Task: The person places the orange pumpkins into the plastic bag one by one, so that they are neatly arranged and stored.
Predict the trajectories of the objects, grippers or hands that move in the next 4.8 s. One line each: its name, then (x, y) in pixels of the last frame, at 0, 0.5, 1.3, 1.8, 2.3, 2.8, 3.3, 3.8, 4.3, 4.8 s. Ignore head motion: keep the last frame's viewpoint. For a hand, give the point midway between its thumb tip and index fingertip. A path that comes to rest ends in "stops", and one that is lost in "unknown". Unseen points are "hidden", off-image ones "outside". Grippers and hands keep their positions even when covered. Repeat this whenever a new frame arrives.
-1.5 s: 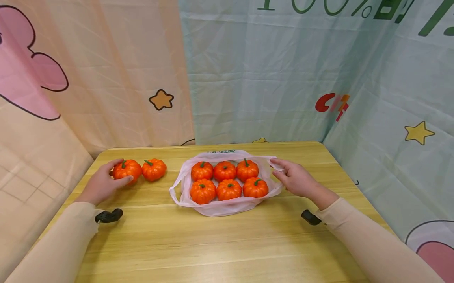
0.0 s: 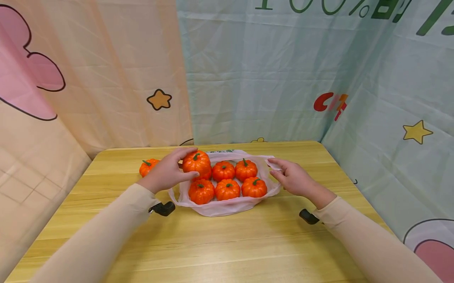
small orange pumpkin: (196, 164) (210, 171) (213, 174) stops
left hand: (197, 162) (211, 169) (214, 171) (214, 171) (214, 171) (200, 163) (168, 156) (151, 159) (150, 166) (149, 166)

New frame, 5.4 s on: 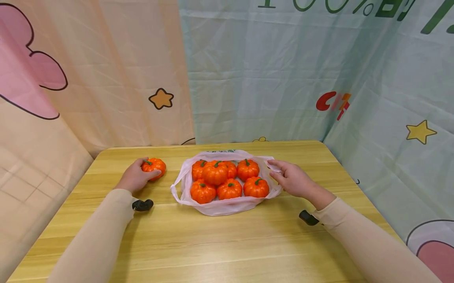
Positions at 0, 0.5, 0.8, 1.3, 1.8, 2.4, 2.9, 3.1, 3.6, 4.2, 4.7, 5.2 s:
small orange pumpkin: (154, 168) (154, 168) (154, 168) (154, 168) (154, 168) (159, 156) (180, 148) (191, 147) (219, 151) (240, 159) (245, 168) (247, 171)
left hand: (151, 165) (151, 165) (151, 165) (151, 165) (151, 165) (157, 151) (177, 144) (188, 144) (217, 149) (241, 158) (245, 165) (246, 170)

